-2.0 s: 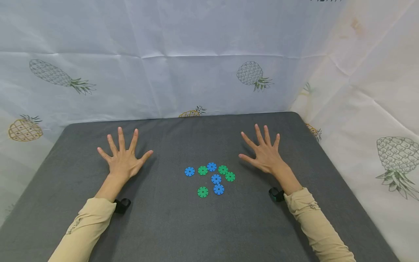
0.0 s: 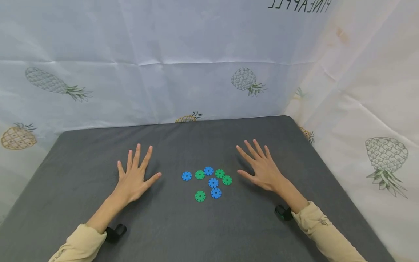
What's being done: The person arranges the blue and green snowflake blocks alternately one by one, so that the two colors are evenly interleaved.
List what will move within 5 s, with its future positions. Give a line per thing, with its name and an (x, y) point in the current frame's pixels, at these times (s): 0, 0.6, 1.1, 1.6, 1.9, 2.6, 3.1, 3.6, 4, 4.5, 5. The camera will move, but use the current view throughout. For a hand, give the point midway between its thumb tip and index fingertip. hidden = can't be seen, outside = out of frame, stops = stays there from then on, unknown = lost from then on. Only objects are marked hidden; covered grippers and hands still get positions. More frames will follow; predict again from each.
blue snowflake block: (187, 176) (187, 176) (187, 176) (187, 176) (187, 176) (187, 176) (187, 176) (187, 176) (187, 176) (184, 173) (181, 165)
left hand: (153, 161) (167, 169) (171, 170) (174, 171) (176, 173) (177, 174) (183, 176) (185, 178) (185, 178) (182, 175) (177, 169)
right hand: (239, 160) (235, 166) (236, 169) (236, 166) (234, 167) (229, 178) (229, 181) stops

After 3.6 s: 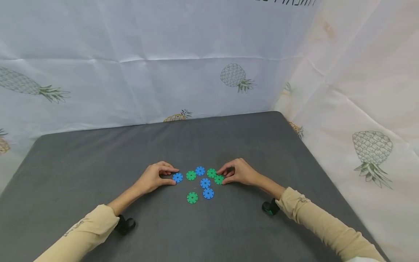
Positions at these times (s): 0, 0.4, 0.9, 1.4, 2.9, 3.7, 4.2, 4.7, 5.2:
blue snowflake block: (177, 178) (178, 178) (174, 175) (170, 167) (165, 150) stops
left hand: (175, 179) (175, 180) (172, 177) (167, 171) (162, 151) stops

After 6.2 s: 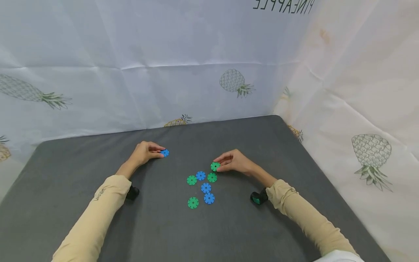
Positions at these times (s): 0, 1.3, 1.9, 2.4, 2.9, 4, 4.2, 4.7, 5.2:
green snowflake block: (215, 167) (198, 151) (186, 150) (178, 149) (175, 150) stops
right hand: (216, 169) (198, 151) (186, 150) (177, 149) (173, 151) stops

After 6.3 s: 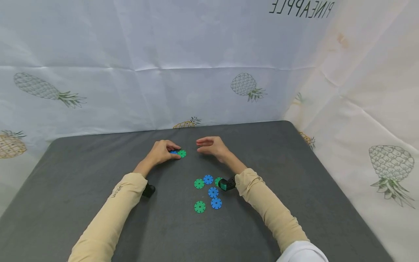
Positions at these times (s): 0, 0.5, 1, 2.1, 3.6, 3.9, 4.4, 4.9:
blue snowflake block: (216, 203) (216, 203) (216, 203) (216, 203) (221, 196) (222, 185) (221, 174) (219, 167)
right hand: (197, 147) (204, 156) (212, 171) (218, 202) (222, 198) (224, 187) (223, 175) (221, 168)

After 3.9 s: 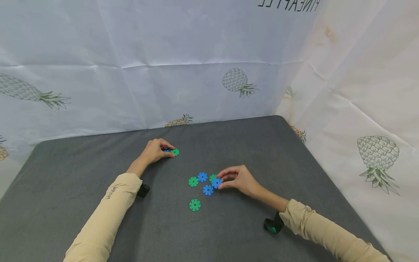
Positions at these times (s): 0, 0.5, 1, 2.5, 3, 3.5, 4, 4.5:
blue snowflake block: (217, 183) (215, 171) (213, 164) (194, 149) (189, 149) (185, 150) stops
right hand: (218, 184) (217, 173) (214, 166) (196, 149) (188, 149) (184, 150) stops

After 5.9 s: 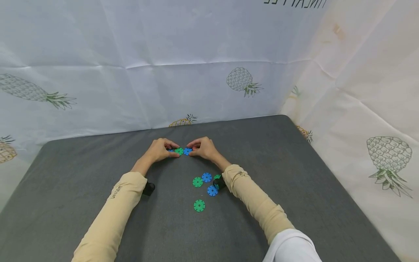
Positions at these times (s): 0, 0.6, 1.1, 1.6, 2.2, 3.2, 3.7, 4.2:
left hand: (177, 152) (177, 152) (178, 151) (183, 151) (186, 153) stops
right hand: (187, 151) (187, 151) (187, 151) (194, 150) (213, 161) (219, 179) stops

